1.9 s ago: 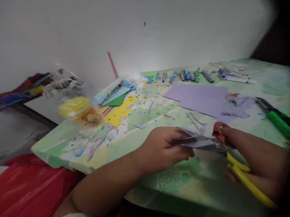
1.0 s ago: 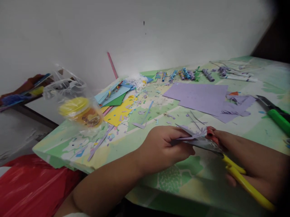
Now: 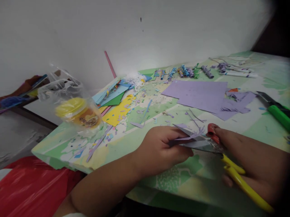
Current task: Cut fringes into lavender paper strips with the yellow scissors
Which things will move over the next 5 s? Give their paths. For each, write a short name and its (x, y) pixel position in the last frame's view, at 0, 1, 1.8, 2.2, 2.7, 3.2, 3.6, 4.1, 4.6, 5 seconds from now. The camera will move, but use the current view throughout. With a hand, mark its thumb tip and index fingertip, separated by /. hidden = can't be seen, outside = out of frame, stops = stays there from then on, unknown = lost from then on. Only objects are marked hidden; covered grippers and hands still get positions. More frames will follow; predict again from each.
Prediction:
yellow-handled scissors: (222, 153) (221, 153) (224, 150) (222, 145) (233, 138) (223, 144) (223, 146) (223, 148) (224, 151) (224, 151)
folded lavender paper strip: (189, 136) (190, 136) (184, 134) (179, 127) (173, 125) (171, 125) (180, 129) (183, 132) (185, 135) (185, 135)
left hand: (191, 150)/(194, 159) (188, 150)/(193, 161) (188, 150)/(192, 157) (186, 137)/(186, 142) (179, 121)/(181, 126) (183, 121)/(180, 127) (189, 133)/(189, 141) (189, 140)/(191, 149) (188, 144)/(194, 154) (189, 147)/(192, 155)
right hand: (219, 172)/(208, 131) (216, 162)/(207, 135) (220, 162)/(212, 131) (212, 155)/(206, 136) (225, 151)/(211, 123) (216, 152)/(207, 122) unknown

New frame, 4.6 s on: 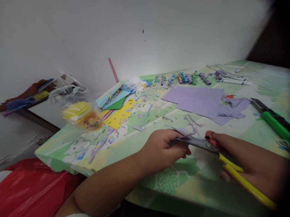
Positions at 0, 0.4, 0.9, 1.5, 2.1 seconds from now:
left hand: (185, 147)/(190, 156) (186, 149)/(189, 157) (185, 150)/(189, 158) (186, 148)/(188, 157) (184, 153)/(188, 161)

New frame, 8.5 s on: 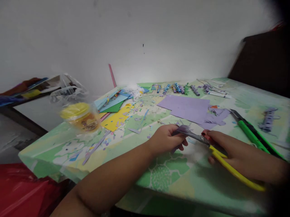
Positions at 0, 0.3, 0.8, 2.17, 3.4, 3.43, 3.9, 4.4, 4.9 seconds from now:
folded lavender paper strip: (180, 130) (181, 131) (181, 131) (178, 128) (186, 133) (186, 133) (185, 133) (184, 133) (181, 129)
left hand: (188, 135)/(186, 142) (188, 136)/(186, 144) (185, 136)/(185, 145) (184, 128)/(183, 135) (186, 139)/(184, 150) (185, 139)/(184, 150) (184, 139)/(183, 150) (184, 142)/(185, 148) (185, 136)/(184, 142)
right hand: (205, 156)/(200, 141) (204, 157)/(200, 142) (203, 156)/(202, 144) (204, 150)/(204, 140) (206, 160)/(202, 147) (206, 160)/(202, 146) (203, 156)/(202, 144) (201, 154)/(204, 145) (207, 155)/(206, 141)

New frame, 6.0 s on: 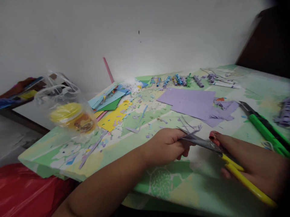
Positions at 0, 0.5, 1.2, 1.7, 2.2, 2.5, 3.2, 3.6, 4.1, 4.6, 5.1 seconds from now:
yellow-handled scissors: (222, 154) (221, 154) (220, 153) (220, 150) (222, 152) (223, 154) (225, 156) stops
folded lavender paper strip: (188, 135) (187, 136) (189, 138) (186, 133) (189, 135) (191, 137) (191, 139) (192, 138) (194, 141) stops
left hand: (189, 143)/(185, 157) (185, 146)/(184, 157) (189, 150)/(192, 154) (187, 141)/(188, 151) (185, 146)/(188, 157) (184, 148)/(188, 158) (188, 152)/(190, 161) (187, 152)/(191, 161) (188, 153)/(191, 163) stops
right hand: (220, 164)/(209, 142) (217, 163)/(207, 144) (213, 160)/(210, 148) (215, 160)/(209, 144) (217, 164)/(209, 147) (216, 165)/(210, 148) (221, 167)/(209, 141) (220, 168)/(209, 142) (221, 170)/(210, 138) (220, 170)/(208, 138) (219, 168)/(208, 145)

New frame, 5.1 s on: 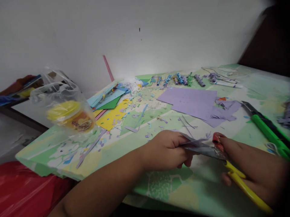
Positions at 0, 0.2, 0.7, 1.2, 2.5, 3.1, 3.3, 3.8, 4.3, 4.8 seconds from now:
yellow-handled scissors: (226, 160) (226, 160) (225, 160) (225, 157) (224, 158) (224, 159) (224, 159) (224, 160) (226, 153) (228, 139)
folded lavender paper strip: (193, 142) (193, 143) (194, 146) (191, 139) (191, 139) (193, 143) (194, 145) (195, 146) (190, 141) (170, 120)
left hand: (189, 156)/(190, 166) (195, 155)/(191, 164) (196, 159)/(198, 163) (197, 153)/(197, 158) (188, 152)/(192, 165) (192, 154)/(192, 163) (193, 155)/(197, 161) (196, 156)/(199, 163) (197, 148)/(197, 154) (183, 121)/(183, 124)
right hand: (220, 170)/(209, 145) (219, 170)/(212, 153) (217, 166)/(211, 149) (221, 167)/(210, 144) (219, 169)/(208, 144) (216, 166)/(210, 148) (215, 165)/(209, 148) (215, 168)/(209, 151) (220, 163)/(212, 140) (220, 147)/(221, 141)

